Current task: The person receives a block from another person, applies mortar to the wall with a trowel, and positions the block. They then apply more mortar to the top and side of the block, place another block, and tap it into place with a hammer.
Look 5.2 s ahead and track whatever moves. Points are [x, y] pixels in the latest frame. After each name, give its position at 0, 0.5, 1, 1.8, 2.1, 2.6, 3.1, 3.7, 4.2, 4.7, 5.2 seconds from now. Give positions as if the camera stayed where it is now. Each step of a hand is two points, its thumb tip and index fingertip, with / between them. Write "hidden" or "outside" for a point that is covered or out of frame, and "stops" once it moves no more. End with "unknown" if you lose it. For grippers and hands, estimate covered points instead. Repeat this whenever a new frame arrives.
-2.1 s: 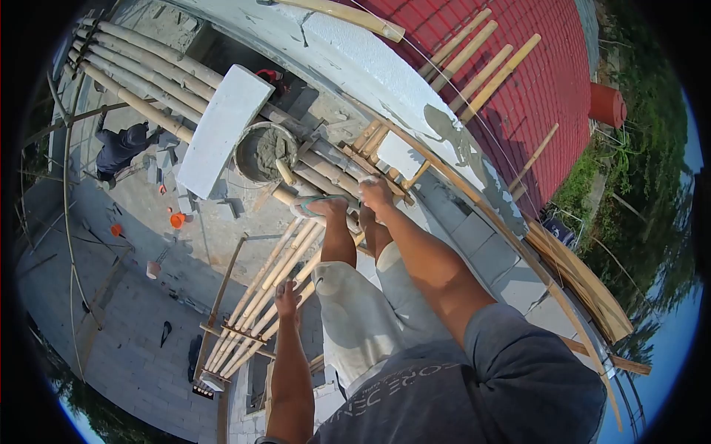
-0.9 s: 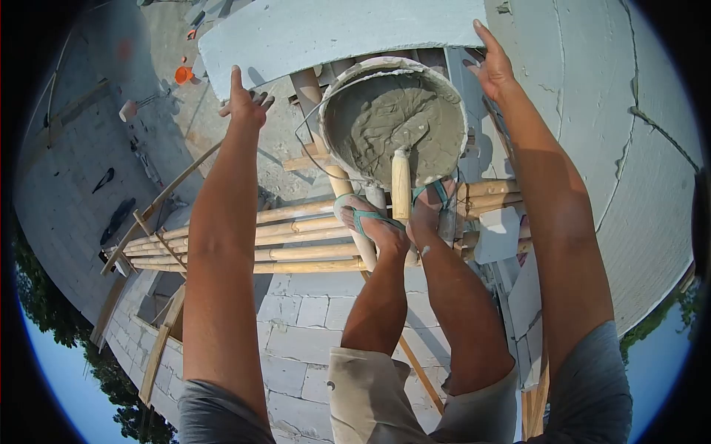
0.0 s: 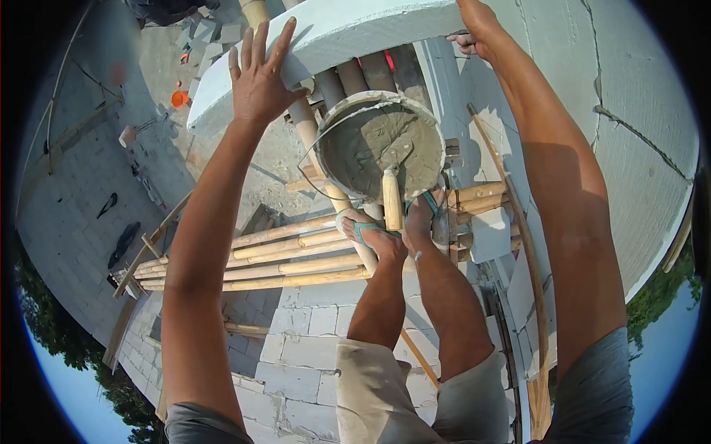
white concrete block: [328, 36] [315, 14] [272, 298] outside outside hidden outside [567, 428] [552, 401] [547, 388] [546, 389]
left hand: [299, 75]/[280, 14] [246, 78]/[227, 33] [218, 390]/[166, 374] outside outside unknown
right hand: outside outside [446, 215]/[417, 205] [531, 404]/[499, 395] [531, 435]/[512, 414] outside/[589, 437] outside/[595, 423] outside [436, 441]/[433, 426] [418, 433]/[412, 420] [427, 432]/[421, 417]

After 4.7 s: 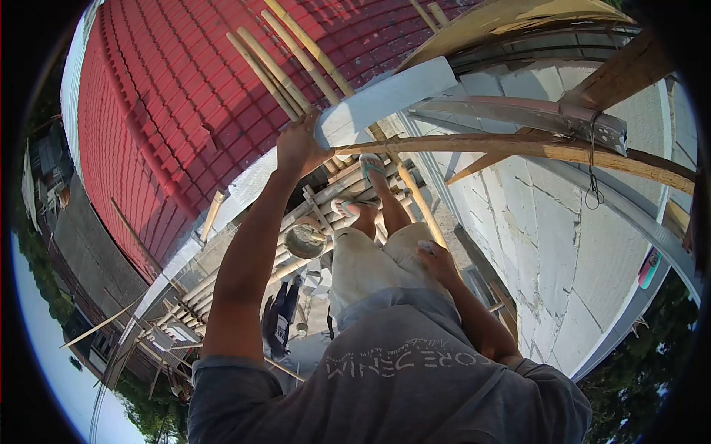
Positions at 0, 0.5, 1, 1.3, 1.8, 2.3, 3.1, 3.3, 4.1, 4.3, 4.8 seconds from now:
white concrete block: [364, 109] [367, 109] [374, 110] [373, 109] [343, 129] stops
left hand: [330, 145]/[318, 109] [335, 145]/[323, 112] [343, 146]/[327, 116] [340, 148]/[327, 116] [249, 128]/[243, 120] [297, 218]/[293, 215] [440, 94]/[438, 91] [435, 92]/[435, 92] [399, 132]/[393, 129] [381, 143]/[370, 143] [400, 187]/[391, 182]
right hand: [417, 251]/[421, 243] [419, 242]/[423, 234] [421, 236]/[423, 234] [420, 234]/[422, 232] [437, 156]/[436, 150] [472, 111]/[474, 103] [457, 116]/[456, 111] [451, 114]/[450, 110] [414, 144]/[409, 139] [409, 147]/[406, 143] [442, 120]/[448, 120]

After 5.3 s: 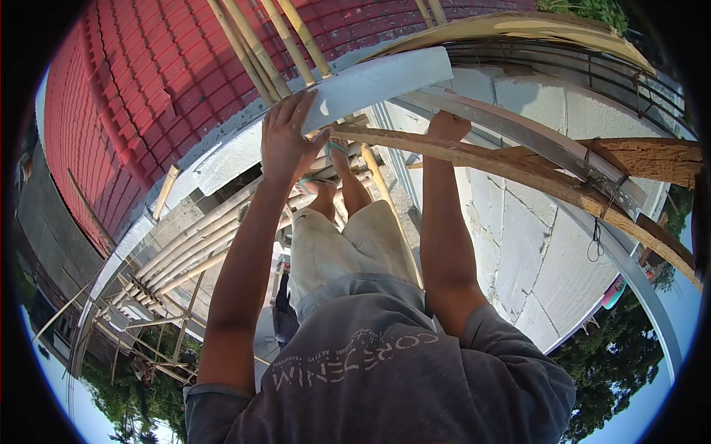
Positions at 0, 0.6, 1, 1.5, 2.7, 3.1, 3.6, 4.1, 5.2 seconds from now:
white concrete block: [328, 100] [326, 103] [317, 102] [317, 102] [317, 102] [317, 102] [317, 102] [317, 102] [287, 105]
left hand: [325, 123]/[318, 89] [319, 126]/[314, 92] [352, 167]/[350, 149] [336, 136]/[330, 129] [368, 137]/[370, 120] [371, 149]/[376, 119] [376, 136]/[383, 126] [347, 146]/[332, 120] [204, 163]/[205, 153]
right hand: [446, 91]/[447, 92] [426, 128]/[432, 123] [389, 139]/[388, 137] [391, 130]/[389, 122] [374, 137]/[379, 117] [384, 150]/[396, 121] [370, 194]/[389, 158] [306, 189]/[290, 165] [239, 172]/[209, 156]

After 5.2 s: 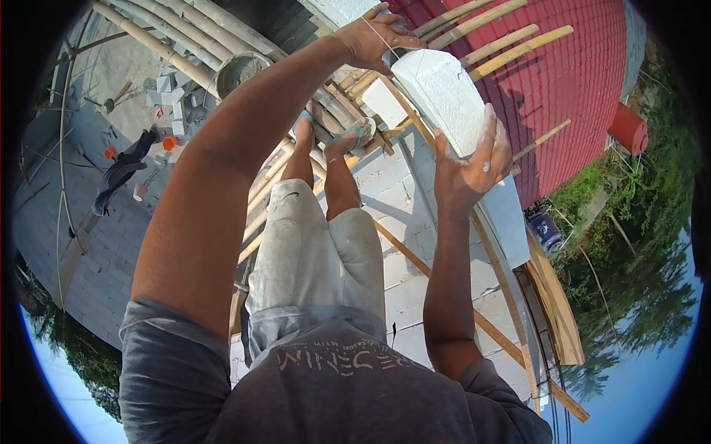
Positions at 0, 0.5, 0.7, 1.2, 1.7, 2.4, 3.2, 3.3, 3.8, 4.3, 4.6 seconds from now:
white concrete block: [472, 139] [472, 135] [469, 132] [471, 147] [466, 154] [473, 170] [471, 146] [460, 133] stops
wooden-handled hatchet hammer: outside outside outside outside outside outside outside outside outside [424, 10] [530, 171]
left hand: [415, 39]/[413, 31] outside/[396, 15] outside/[391, 18] [385, 48]/[423, 37] [394, 71]/[426, 42] [395, 68]/[423, 47] [392, 77]/[427, 43] [385, 80]/[406, 43] [331, 183]/[325, 158] [338, 154]/[333, 129] [393, 115]/[404, 83]
right hand: [441, 129]/[490, 106] [444, 123]/[496, 106] [445, 126]/[497, 106] [450, 133]/[498, 109] [448, 139]/[494, 111] [457, 142]/[496, 115] [491, 77]/[519, 51] outside outside outside [468, 221]/[485, 203]

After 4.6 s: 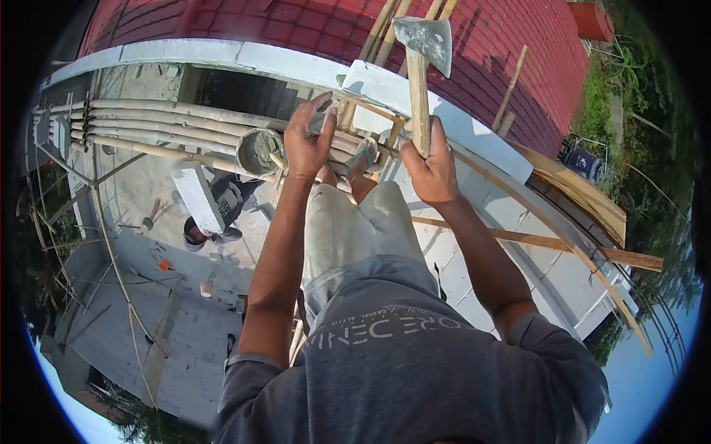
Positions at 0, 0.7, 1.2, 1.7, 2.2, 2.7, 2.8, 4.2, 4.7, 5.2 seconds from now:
white concrete block: [444, 114] [468, 130] [465, 128] [456, 122] [448, 122] stops
wooden-handled hatchet hammer: [419, 87] [437, 137] [447, 137] [440, 126] [442, 140] [441, 134] [434, 128] hidden [407, 170] [415, 192]
left hand: [335, 112]/[330, 93] [376, 94]/[379, 61] [368, 85]/[369, 53] [363, 81]/[367, 53] [381, 107]/[387, 71] [277, 223]/[269, 213] [269, 222]/[263, 215] [306, 248]/[308, 239] [309, 253]/[309, 245] [281, 245]/[279, 239]
right hand: [400, 137]/[411, 124] [425, 170]/[433, 163] [427, 168]/[429, 170] [414, 162]/[424, 159] [424, 167]/[432, 164] [425, 157]/[431, 153] [422, 154]/[429, 146] [423, 190]/[425, 183] [425, 188]/[427, 179] [422, 219]/[418, 199]

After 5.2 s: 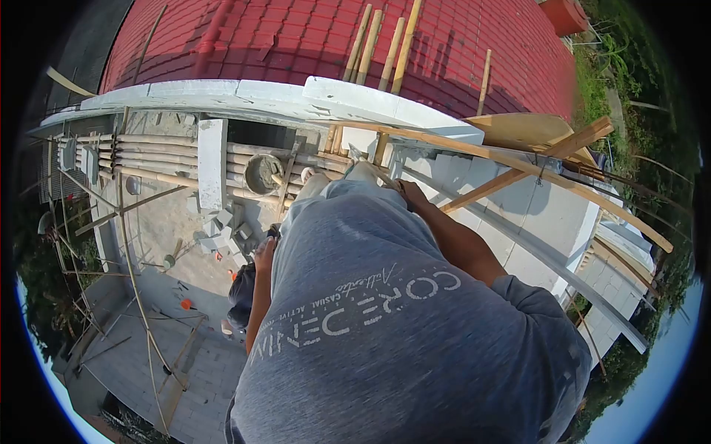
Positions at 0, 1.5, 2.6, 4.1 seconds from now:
wooden-handled hatchet hammer: [380, 174] [362, 80] [378, 149] [359, 94]
left hand: [275, 238]/[275, 235] [282, 254]/[284, 250] [338, 96]/[329, 107] [325, 124]/[316, 126]
right hand: [393, 200]/[388, 184] [378, 98]/[386, 94] [377, 174]/[386, 163] [376, 116]/[385, 97]

